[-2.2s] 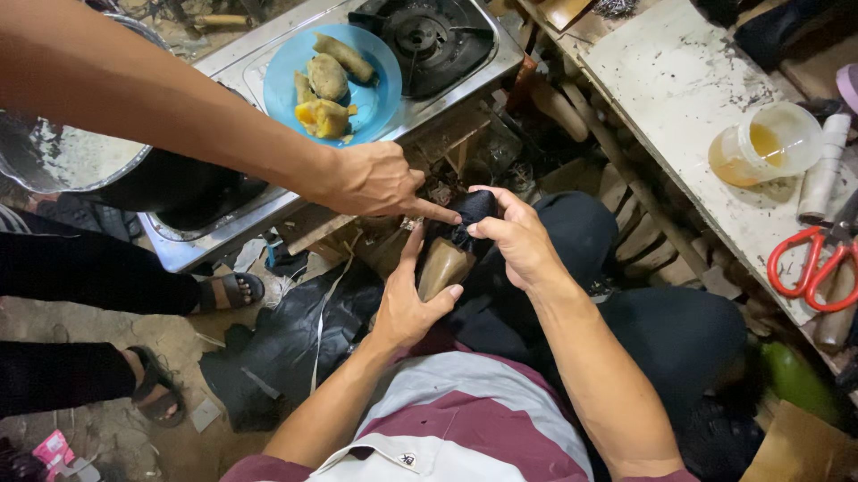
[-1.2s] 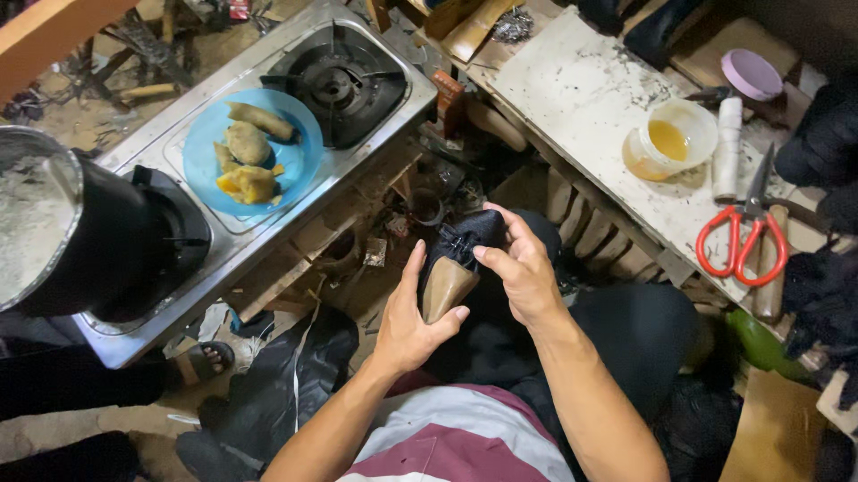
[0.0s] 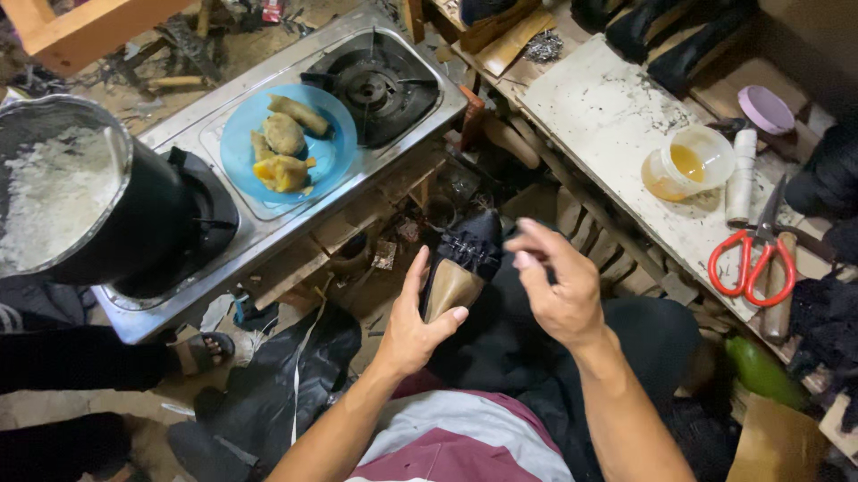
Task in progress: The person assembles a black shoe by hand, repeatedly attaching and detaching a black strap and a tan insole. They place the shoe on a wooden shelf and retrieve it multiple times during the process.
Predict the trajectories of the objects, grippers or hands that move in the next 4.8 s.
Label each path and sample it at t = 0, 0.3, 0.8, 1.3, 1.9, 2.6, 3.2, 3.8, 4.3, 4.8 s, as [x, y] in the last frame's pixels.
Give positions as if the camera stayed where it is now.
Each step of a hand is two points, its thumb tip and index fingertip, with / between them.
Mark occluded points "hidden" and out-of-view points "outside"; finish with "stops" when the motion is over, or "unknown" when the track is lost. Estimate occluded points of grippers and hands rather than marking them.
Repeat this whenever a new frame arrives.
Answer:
black shoe on wooden last: [461, 268] [543, 291] [693, 409] [611, 342] [531, 305] [558, 303] [555, 317] [543, 293] [543, 288] [566, 270]
left hand: [465, 314]/[423, 246] [545, 352]/[503, 262] [664, 436]/[663, 353] [606, 339]/[623, 329] [519, 272]/[519, 251] [550, 283]/[544, 246] [555, 289]/[553, 259] [507, 247]/[567, 286] [520, 256]/[544, 248] [547, 245]/[562, 230]
right hand: [519, 256]/[523, 220] [564, 334]/[607, 289] [732, 436]/[756, 399] [735, 332]/[760, 314] [665, 205]/[695, 183] [670, 255]/[666, 246] [602, 299]/[605, 277] [623, 347]/[639, 264] [647, 216]/[684, 196] [590, 304]/[585, 276]

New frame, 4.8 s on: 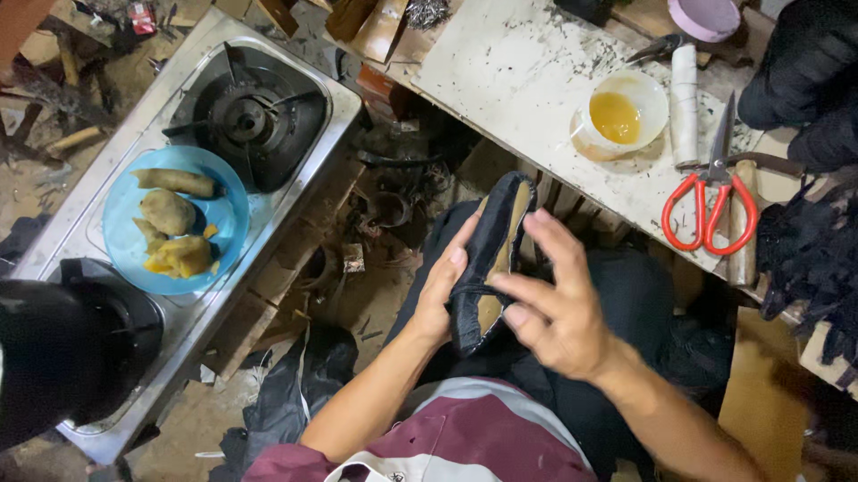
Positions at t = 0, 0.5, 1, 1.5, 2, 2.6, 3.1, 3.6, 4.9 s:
black shoe on wooden last: [491, 264] [498, 271] [490, 284] [472, 265] [465, 302] [483, 317] [542, 316] [549, 308] [549, 313]
left hand: [458, 249]/[481, 214] [466, 256]/[490, 221] [450, 245]/[503, 236] [452, 288]/[464, 251] [436, 278]/[469, 263] [470, 269]/[502, 286] [543, 311]/[542, 303] [540, 256]/[538, 236] [483, 353]/[496, 295]
right hand: [513, 307]/[501, 279] [493, 316]/[488, 291] [528, 335]/[524, 267] [501, 328]/[531, 243] [587, 139]/[614, 145] [519, 296]/[505, 269] [614, 294]/[611, 266] [643, 322]/[654, 301] [615, 328]/[636, 298]

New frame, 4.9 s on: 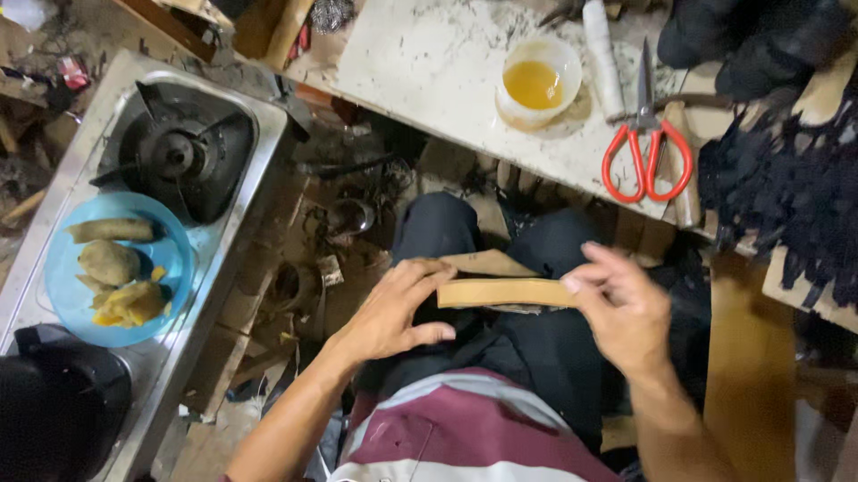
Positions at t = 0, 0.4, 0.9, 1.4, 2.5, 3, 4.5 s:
black shoe on wooden last: [503, 281] [516, 276] [508, 271] [512, 269] [525, 276] [538, 308] [420, 291]
tan insole strip: [507, 292] [542, 286] [515, 279] [512, 276] [508, 286] [531, 323] [419, 295]
left hand: [447, 334]/[449, 275] [446, 283]/[449, 243] [443, 263]/[452, 239] [459, 275]/[456, 237] [525, 302]/[535, 271] [537, 339]/[535, 289] [382, 272]/[405, 233]
right hand: [573, 284]/[587, 250] [602, 287]/[620, 250] [573, 281]/[585, 247] [570, 279]/[583, 247] [570, 285]/[581, 253] [547, 310]/[608, 239] [520, 149]/[532, 152]

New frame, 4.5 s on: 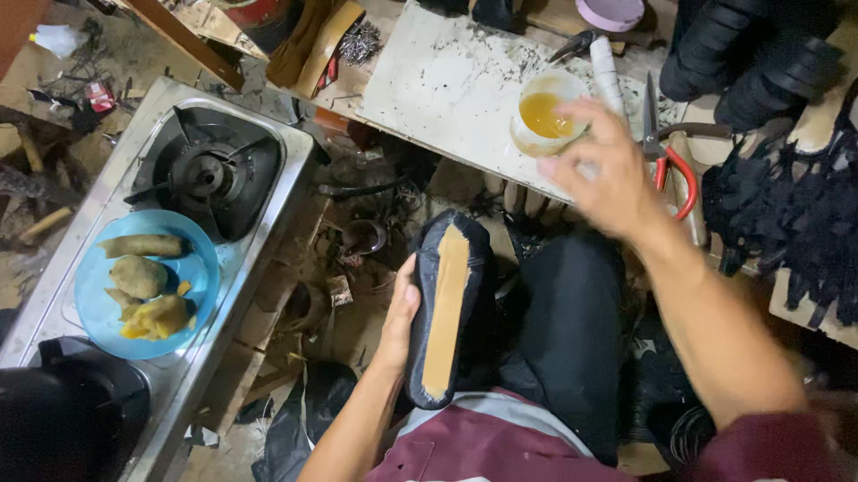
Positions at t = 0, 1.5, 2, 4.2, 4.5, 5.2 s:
black shoe on wooden last: [445, 308] [493, 314] [482, 310] hidden hidden hidden
tan insole strip: [445, 312] [503, 320] [489, 312] hidden hidden hidden
left hand: [411, 288]/[429, 252] [477, 299]/[475, 243] [467, 282]/[468, 237] unknown
right hand: [543, 174]/[552, 177] [538, 280]/[533, 252] [539, 299]/[530, 281] [523, 275]/[514, 257] [520, 291]/[522, 270] [525, 293]/[528, 266]

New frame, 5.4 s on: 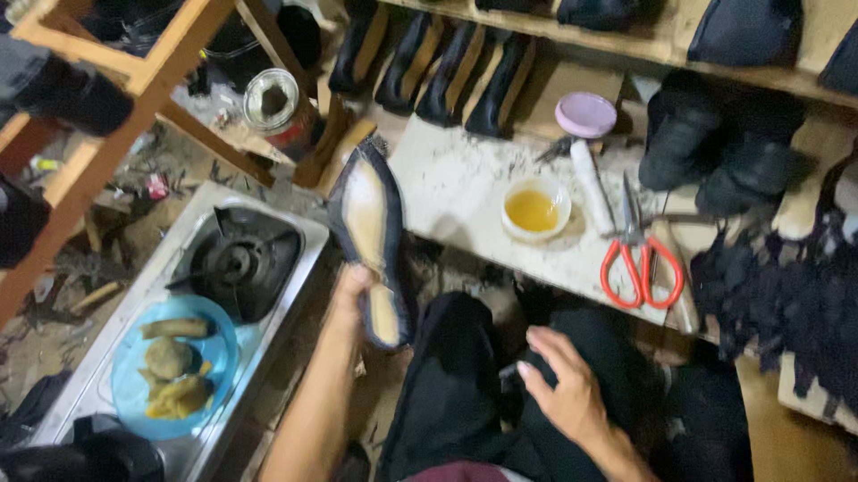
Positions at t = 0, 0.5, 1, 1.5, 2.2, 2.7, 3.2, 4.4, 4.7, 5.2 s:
black shoe on wooden last: [371, 241] [490, 387] [531, 408] [588, 452] [601, 456] [595, 462] stops
black ruffled strap: hidden hidden hidden hidden [732, 343] [615, 436] [603, 430] [624, 421] [608, 415] [605, 413]
left hand: [364, 268]/[389, 247] [484, 392]/[484, 348] [513, 439]/[503, 369] outside/[560, 412] outside/[577, 421] [577, 411]/[594, 422] [572, 410]/[573, 415] [563, 402]/[591, 393] [568, 394]/[572, 399] [566, 390]/[565, 401]
right hand: [524, 366]/[531, 336] [490, 385]/[496, 343] [539, 469]/[589, 405] [732, 347]/[757, 323] [746, 362]/[767, 336] [649, 462]/[637, 422] [643, 453]/[630, 418] [666, 450]/[666, 433] [652, 442]/[652, 429] [650, 440]/[651, 434]

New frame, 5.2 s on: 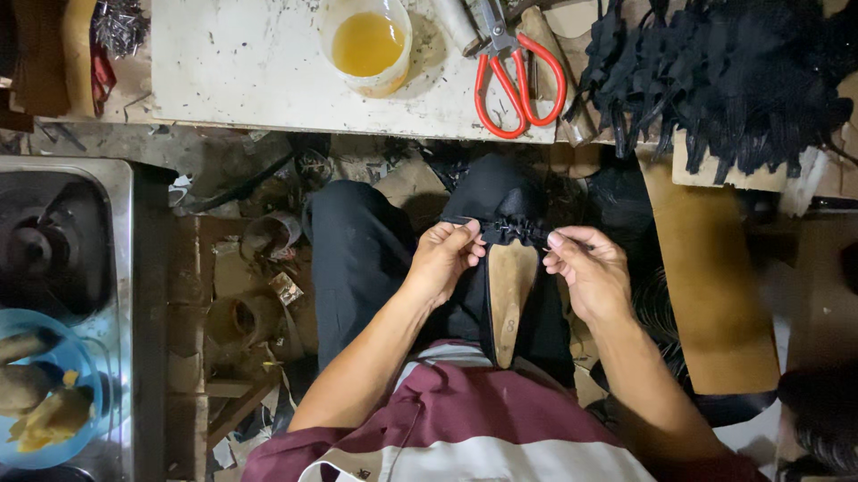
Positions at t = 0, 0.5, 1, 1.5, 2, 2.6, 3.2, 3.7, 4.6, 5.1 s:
black shoe on wooden last: [511, 278] [511, 278] [511, 278] [511, 278] [497, 289] [486, 301] [492, 344] [528, 309] [546, 346] [532, 351]
black ruffled strap: [513, 232] [511, 232] [515, 233] [511, 232] [497, 250] [485, 269] [471, 342] [526, 286] [537, 337] [532, 356]
left hand: [472, 225]/[474, 235] [473, 226]/[475, 235] [472, 228]/[476, 233] [473, 229]/[476, 232] [460, 243]/[459, 245] [449, 255]/[448, 252] [475, 285]/[479, 287] [494, 267]/[494, 266] [535, 352]/[546, 296] [525, 333]/[538, 306]
right hand: [558, 240]/[559, 235] [561, 242]/[563, 240] [562, 246]/[564, 243] [557, 247]/[560, 243] [550, 257]/[551, 252] [537, 271]/[533, 261] [522, 367]/[495, 257] [561, 273]/[548, 231] [606, 334]/[580, 285] [598, 351]/[572, 291]

